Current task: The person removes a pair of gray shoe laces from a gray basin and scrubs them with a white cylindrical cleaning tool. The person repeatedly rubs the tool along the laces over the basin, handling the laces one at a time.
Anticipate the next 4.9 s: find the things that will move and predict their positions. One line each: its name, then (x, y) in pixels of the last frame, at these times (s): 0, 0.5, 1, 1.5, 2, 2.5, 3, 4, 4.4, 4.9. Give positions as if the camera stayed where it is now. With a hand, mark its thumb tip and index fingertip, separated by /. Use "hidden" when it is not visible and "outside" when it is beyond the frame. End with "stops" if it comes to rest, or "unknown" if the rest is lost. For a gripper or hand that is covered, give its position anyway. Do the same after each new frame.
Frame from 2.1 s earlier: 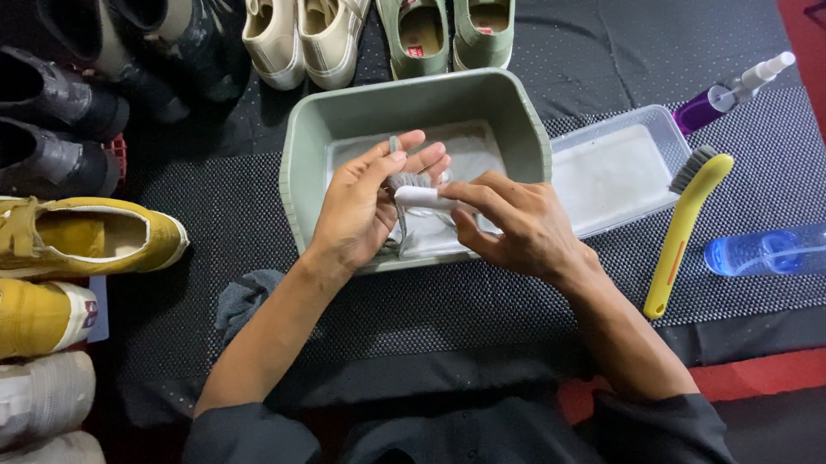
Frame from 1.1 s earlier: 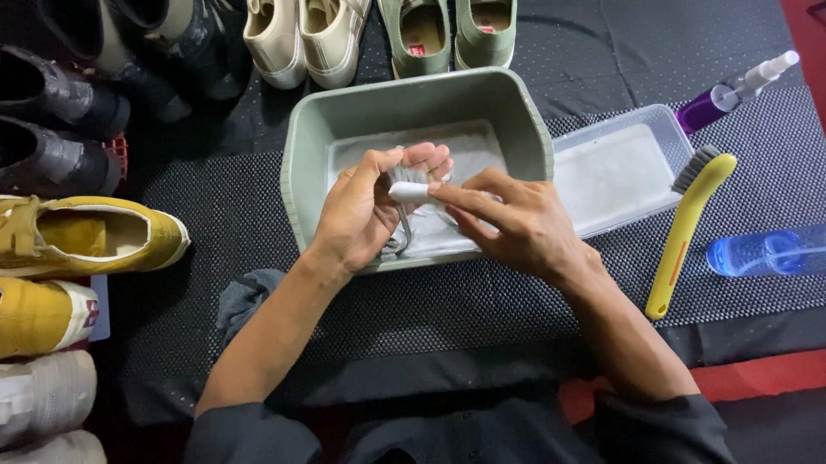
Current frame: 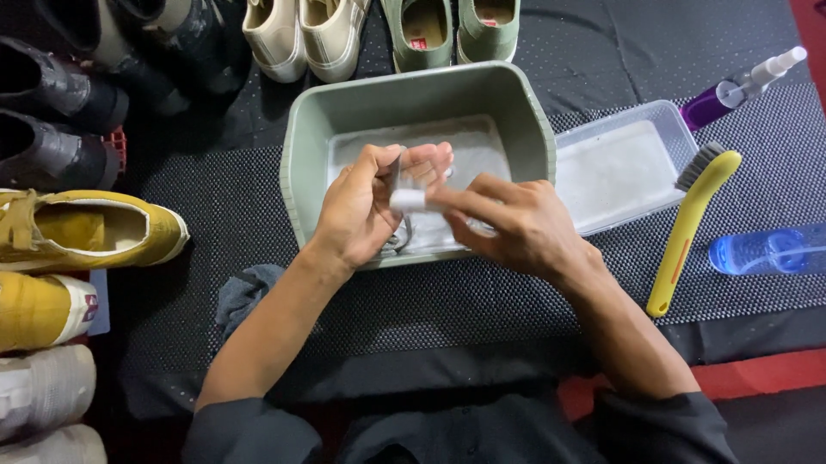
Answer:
small white cleaning brush: (426, 200) (428, 211) (458, 169) (447, 182) (444, 186) (439, 189) (456, 185) (442, 182) (438, 184) (431, 217)
gray shoelace: (399, 210) (398, 196) (414, 200) (410, 206) (414, 205) (418, 209) (410, 198) (408, 204) (407, 203) (406, 196)
right hand: (455, 209)/(433, 198) (453, 214)/(434, 205) (468, 185)/(453, 157) (468, 195)/(453, 172) (473, 203)/(450, 184) (473, 206)/(447, 186) (479, 205)/(468, 170) (474, 205)/(450, 186) (470, 208)/(442, 190) (464, 218)/(438, 206)

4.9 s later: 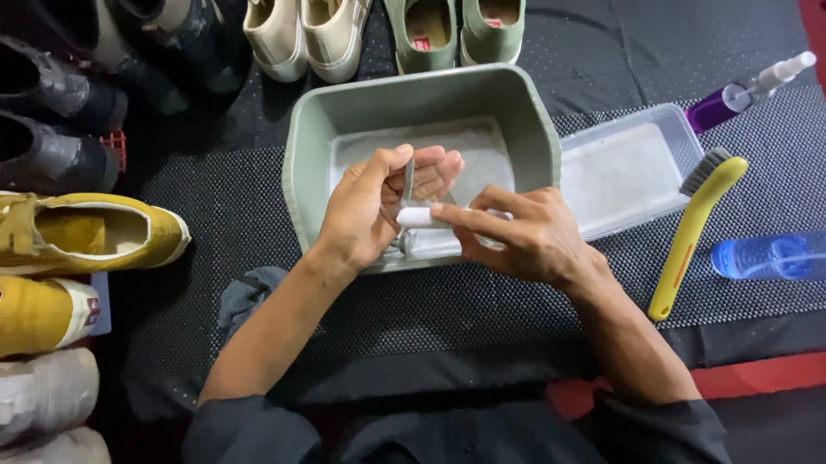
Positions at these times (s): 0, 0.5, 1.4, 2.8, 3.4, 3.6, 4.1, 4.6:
small white cleaning brush: (432, 218) (438, 183) (432, 210) (434, 176) (434, 201) (434, 207) (485, 182) (482, 202)
gray shoelace: (407, 196) (410, 208) (403, 189) (411, 204) (403, 185) (406, 185) (413, 211) (433, 218)
left hand: (409, 145)/(439, 146) (408, 143)/(437, 142) (403, 139)/(433, 141) (407, 149)/(434, 152) (399, 142)/(428, 139) (400, 140)/(430, 138) (445, 179)/(462, 181) (468, 211)/(482, 227)
right hand: (466, 219)/(440, 207) (474, 201)/(444, 187) (462, 213)/(438, 202) (464, 198)/(446, 179) (468, 206)/(442, 197) (465, 209)/(441, 195) (475, 195)/(461, 156) (470, 201)/(455, 187)

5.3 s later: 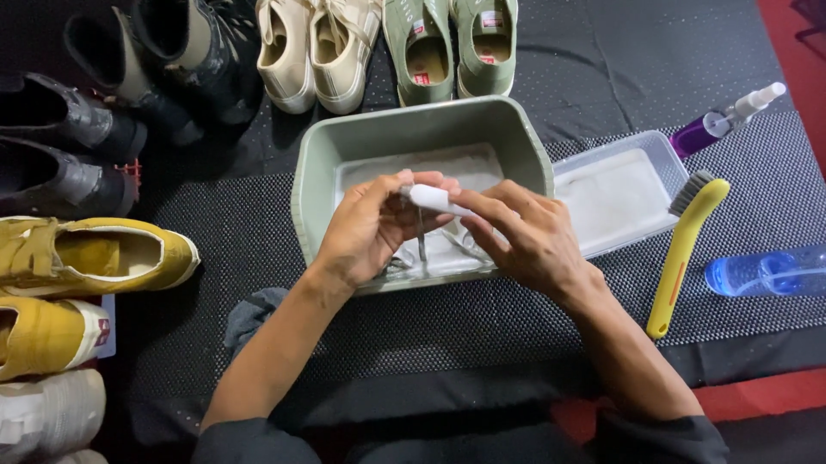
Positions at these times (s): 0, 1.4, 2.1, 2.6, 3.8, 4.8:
small white cleaning brush: (445, 202) (440, 205) (440, 205) (434, 241) (479, 193) (440, 205)
gray shoelace: (421, 229) (414, 233) (411, 233) (402, 209) (424, 249) (401, 213)
left hand: (410, 174)/(441, 176) (408, 168)/(439, 169) (406, 167)/(436, 169) (399, 162)/(430, 162) (448, 210)/(470, 223) (401, 163)/(428, 162)
right hand: (470, 215)/(456, 195) (467, 223)/(446, 211) (466, 226)/(444, 213) (460, 239)/(442, 233) (479, 212)/(483, 175) (471, 221)/(449, 205)

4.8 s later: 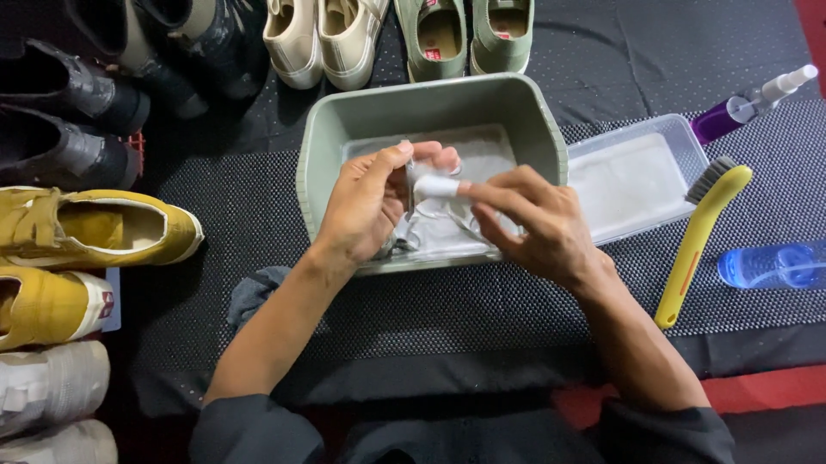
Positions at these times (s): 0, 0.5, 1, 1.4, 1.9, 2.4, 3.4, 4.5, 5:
small white cleaning brush: (452, 188) (449, 190) (442, 222) (444, 209) (479, 203) (480, 223) (474, 173) (442, 214) (474, 226)
gray shoelace: (410, 196) (415, 209) (407, 186) (407, 183) (427, 210) (433, 226) (423, 203) (413, 187) (427, 228)
left hand: (412, 143)/(440, 144) (416, 146)/(445, 147) (403, 137)/(435, 137) (403, 136)/(436, 136) (455, 184)/(470, 197) (474, 210)/(484, 237) (415, 145)/(440, 150) (413, 146)/(443, 145) (454, 200)/(465, 220)
right hand: (482, 205)/(461, 189) (478, 207)/(456, 194) (468, 222)/(451, 215) (474, 217)/(455, 208) (481, 208)/(480, 167) (479, 215)/(469, 196) (493, 184)/(485, 163) (473, 219)/(454, 210) (472, 215)/(457, 195)

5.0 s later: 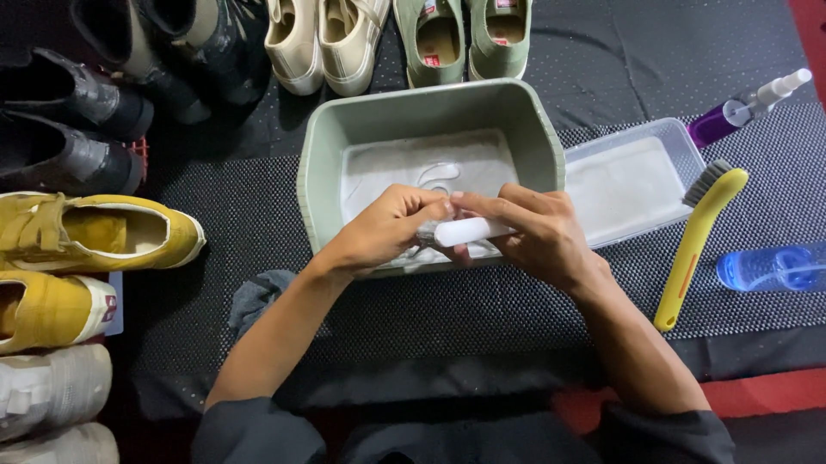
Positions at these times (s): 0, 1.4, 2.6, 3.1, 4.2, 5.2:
small white cleaning brush: (472, 231) (447, 209) (450, 191) (483, 211) (495, 194) (441, 229)
gray shoelace: (426, 232) (410, 187) (410, 195) (432, 213) (447, 217) (408, 193)
left hand: (453, 205)/(464, 225) (411, 153)/(437, 151) (410, 153)/(439, 150) (446, 190)/(466, 201) (468, 223)/(482, 243) (406, 150)/(435, 149)
right hand: (471, 219)/(455, 200) (482, 213)/(461, 207) (476, 210)/(453, 198) (480, 211)/(471, 173) (487, 201)/(482, 182) (465, 226)/(448, 223)

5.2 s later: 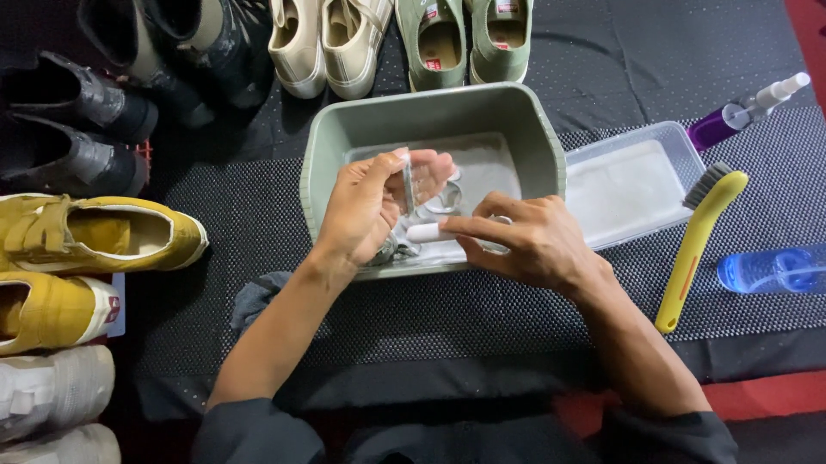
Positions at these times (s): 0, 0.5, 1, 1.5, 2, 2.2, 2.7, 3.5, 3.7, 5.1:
small white cleaning brush: (441, 232) (447, 215) (448, 198) (438, 237) (475, 232) (480, 231) (488, 203) (444, 205) (450, 206) (452, 227)
gray shoelace: (409, 196) (412, 190) (415, 212) (409, 197) (429, 232) (433, 233) (432, 229) (413, 195) (410, 190) (403, 193)
left hand: (407, 153)/(436, 152) (413, 158)/(441, 160) (416, 159)/(445, 161) (410, 153)/(441, 154) (461, 205)/(468, 229) (472, 216)/(473, 246) (462, 204)/(475, 221) (410, 162)/(437, 161) (409, 153)/(438, 155) (403, 146)/(437, 153)
right hand: (465, 229)/(449, 226) (475, 223)/(455, 211) (476, 220)/(456, 208) (465, 232)/(449, 229) (474, 223)/(462, 200) (477, 222)/(464, 205) (487, 205)/(484, 179) (474, 215)/(453, 203) (478, 218)/(461, 203) (471, 233)/(459, 213)

